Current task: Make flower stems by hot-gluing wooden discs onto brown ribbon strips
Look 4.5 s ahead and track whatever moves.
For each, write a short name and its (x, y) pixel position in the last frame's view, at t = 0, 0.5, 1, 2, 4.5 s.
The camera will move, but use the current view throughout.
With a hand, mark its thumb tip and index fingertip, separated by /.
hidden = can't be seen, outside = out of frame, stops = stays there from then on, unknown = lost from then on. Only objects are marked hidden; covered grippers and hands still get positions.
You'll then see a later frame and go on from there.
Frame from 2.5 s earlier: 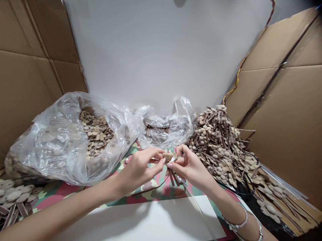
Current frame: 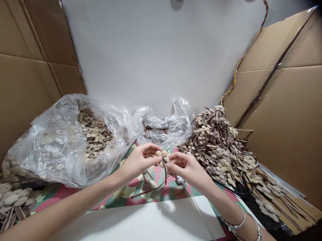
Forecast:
flower stem of beige discs on brown ribbon: (163, 158) (165, 158) (165, 161) (163, 172) hidden
left hand: (163, 158)/(163, 152) (164, 158)/(163, 152) (162, 165)/(164, 156) (162, 167)/(156, 177) unknown
right hand: (167, 165)/(166, 163) (168, 166)/(169, 169) (171, 158)/(171, 162) (168, 167)/(165, 169) (89, 170)/(83, 172)

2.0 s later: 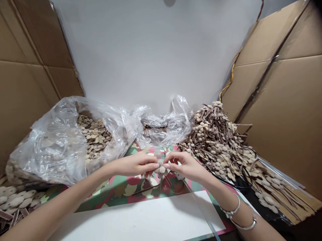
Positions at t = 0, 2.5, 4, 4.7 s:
white hot glue gun: (180, 175) (180, 175) (188, 170) (178, 161)
right hand: (166, 164)/(164, 166) (87, 170)/(81, 173) (189, 180)/(180, 170) (174, 175)/(167, 172)

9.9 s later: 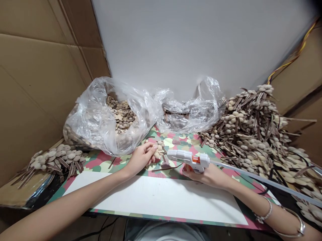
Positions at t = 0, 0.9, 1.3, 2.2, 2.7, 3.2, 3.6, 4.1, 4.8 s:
white hot glue gun: (193, 159) (192, 159) (192, 159) (192, 161) (191, 158) (197, 153) (200, 154) stops
flower stem of beige discs on brown ribbon: (158, 153) (160, 153) (159, 153) (159, 152) (158, 150) (157, 147) (157, 145) (169, 169) (170, 167)
left hand: (158, 146)/(159, 151) (160, 148)/(160, 152) (159, 147)/(160, 152) (159, 146)/(157, 156) (157, 145)/(154, 154) (156, 145)/(157, 145) (155, 143)/(158, 147) (166, 167)/(169, 172) (167, 166)/(170, 172)
right hand: (186, 172)/(192, 176) (185, 171)/(192, 177) (186, 171)/(190, 176) (186, 171)/(189, 176) (187, 167)/(192, 172) (213, 155)/(203, 150) (191, 165)/(185, 160) (170, 159)/(171, 162) (162, 153)/(162, 153)

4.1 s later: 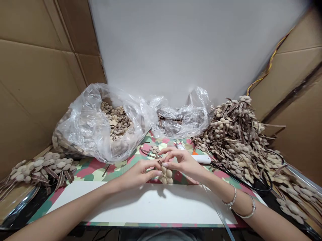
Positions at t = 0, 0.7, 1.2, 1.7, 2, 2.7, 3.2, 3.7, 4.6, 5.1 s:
flower stem of beige discs on brown ribbon: (165, 173) (166, 172) (164, 176) (164, 172) (164, 174) (164, 175) (164, 176) (165, 176) (162, 163) (161, 163)
left hand: (162, 172)/(165, 177) (163, 171)/(166, 177) (163, 175)/(166, 181) (163, 170)/(165, 178) (162, 173)/(164, 178) (163, 174)/(164, 179) (163, 176)/(163, 182) (162, 176)/(164, 182) (159, 165)/(161, 168) (158, 160)/(155, 165)
right hand: (165, 164)/(166, 166) (158, 158)/(158, 158) (159, 160)/(157, 162) (159, 161)/(157, 157) (159, 162)/(159, 160) (159, 162)/(159, 159) (160, 163)/(159, 159) (161, 161)/(160, 161) (168, 151)/(167, 154) (163, 169)/(171, 160)

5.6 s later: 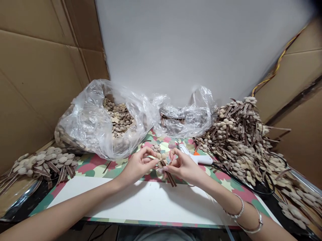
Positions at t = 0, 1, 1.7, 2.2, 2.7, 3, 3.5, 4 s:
left hand: (160, 160)/(155, 158) (162, 163)/(160, 155) (161, 162)/(161, 156) (162, 161)/(161, 155) (165, 168)/(165, 161) (164, 166)/(164, 161) (163, 161)/(160, 173) (161, 165)/(156, 175)
right hand: (164, 167)/(171, 160) (166, 166)/(169, 160) (166, 166)/(168, 168) (163, 166)/(164, 170) (166, 161)/(168, 165) (166, 162)/(167, 165) (165, 170)/(161, 166) (168, 160)/(166, 161)

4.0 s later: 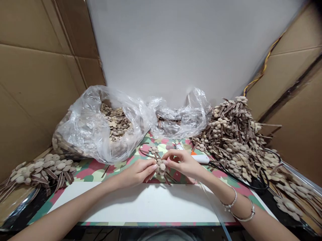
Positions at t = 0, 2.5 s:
flower stem of beige discs on brown ribbon: (161, 167) (146, 156)
left hand: (158, 166)/(154, 176) (147, 159)/(148, 142)
right hand: (165, 161)/(163, 163) (112, 124)/(112, 126)

